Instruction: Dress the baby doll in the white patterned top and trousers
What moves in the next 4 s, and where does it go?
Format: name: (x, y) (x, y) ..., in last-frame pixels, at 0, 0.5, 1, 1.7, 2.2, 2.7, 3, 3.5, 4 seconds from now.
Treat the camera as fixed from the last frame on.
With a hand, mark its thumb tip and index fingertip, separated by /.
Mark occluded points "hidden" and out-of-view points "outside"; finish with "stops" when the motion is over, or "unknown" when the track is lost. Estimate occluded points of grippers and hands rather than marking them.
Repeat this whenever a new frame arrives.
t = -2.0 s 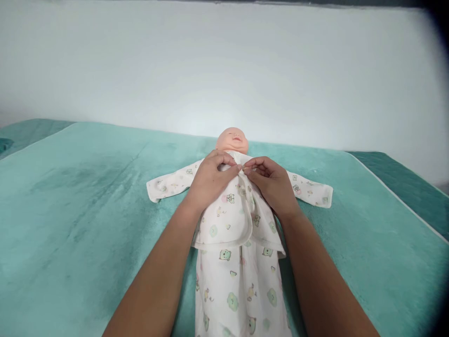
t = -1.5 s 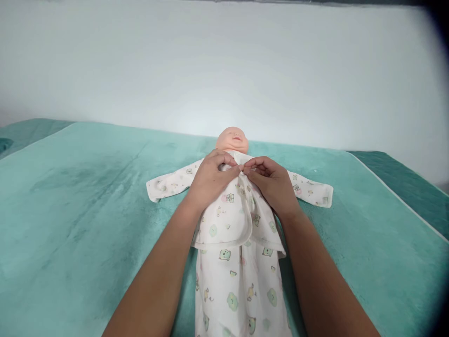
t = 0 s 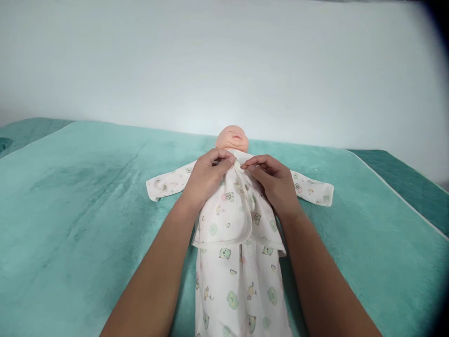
left hand: (235, 158)/(236, 162) (244, 172)/(240, 189) (246, 191)/(246, 195) (247, 188)/(247, 190) (247, 188)/(245, 188) (247, 186)/(245, 187) (248, 187)/(246, 188) (243, 191)/(240, 189) (245, 190)/(242, 187)
right hand: (250, 167)/(247, 167) (242, 198)/(262, 204) (260, 192)/(268, 198) (250, 191)/(261, 203) (248, 191)/(254, 202) (248, 192)/(251, 194) (245, 196)/(250, 194) stops

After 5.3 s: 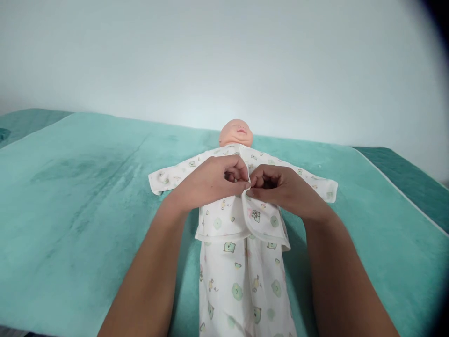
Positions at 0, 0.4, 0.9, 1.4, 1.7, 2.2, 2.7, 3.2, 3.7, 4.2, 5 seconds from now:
left hand: (247, 185)/(245, 184) (244, 186)/(246, 183) (247, 183)/(248, 178) (243, 184)/(246, 178) (245, 183)/(246, 179) (244, 184)/(247, 179) (246, 184)/(247, 178) (245, 159)/(250, 164) (248, 165)/(252, 170) (248, 163)/(256, 162) (245, 163)/(256, 164)
right hand: (249, 191)/(254, 190) (249, 191)/(255, 189) (251, 189)/(255, 189) (250, 183)/(256, 189) (251, 186)/(255, 189) (253, 187)/(255, 187) (253, 182)/(255, 186) (258, 167)/(264, 182) (272, 154)/(270, 161) (258, 161)/(256, 159) (254, 162)/(251, 152)

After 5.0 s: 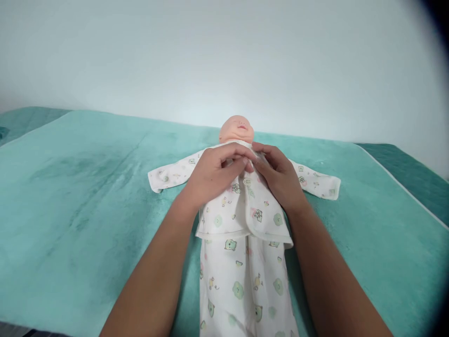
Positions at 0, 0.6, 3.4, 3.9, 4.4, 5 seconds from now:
white patterned baby top: (242, 191) (242, 184) (242, 183) (241, 182) stops
left hand: (246, 160)/(257, 160) (213, 156)/(219, 148) (145, 190)/(153, 179) (146, 190)/(154, 179) (150, 190)/(157, 181) (153, 189)/(160, 182)
right hand: (255, 159)/(252, 149) (285, 172)/(289, 161) unknown

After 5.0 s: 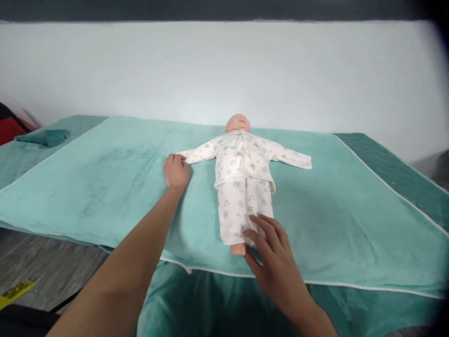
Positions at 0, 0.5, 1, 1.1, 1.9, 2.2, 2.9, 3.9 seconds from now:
left hand: (181, 163)/(186, 160) (182, 164)/(186, 160) (182, 163)/(186, 160) (182, 163)/(186, 160) (182, 164)/(186, 160) (182, 164)/(184, 158) (191, 160)/(193, 162) (231, 158)/(223, 148)
right hand: (248, 248)/(246, 238) (235, 245)/(244, 250) (234, 246)/(234, 240) (235, 246)/(234, 243) (239, 253)/(234, 258) (290, 202)/(289, 192) (268, 159)/(266, 168) (259, 157)/(253, 157)

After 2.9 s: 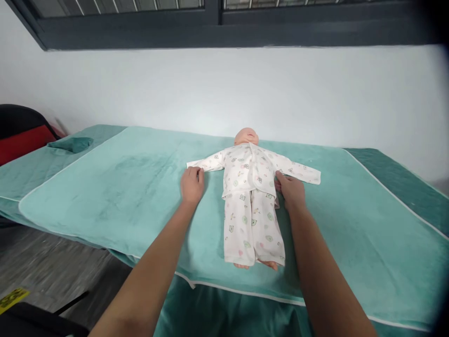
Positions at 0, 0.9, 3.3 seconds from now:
left hand: (201, 170)/(203, 172) (240, 170)/(232, 160) outside/(234, 281)
right hand: (276, 172)/(274, 180) (268, 170)/(261, 169) (256, 323)/(257, 274)

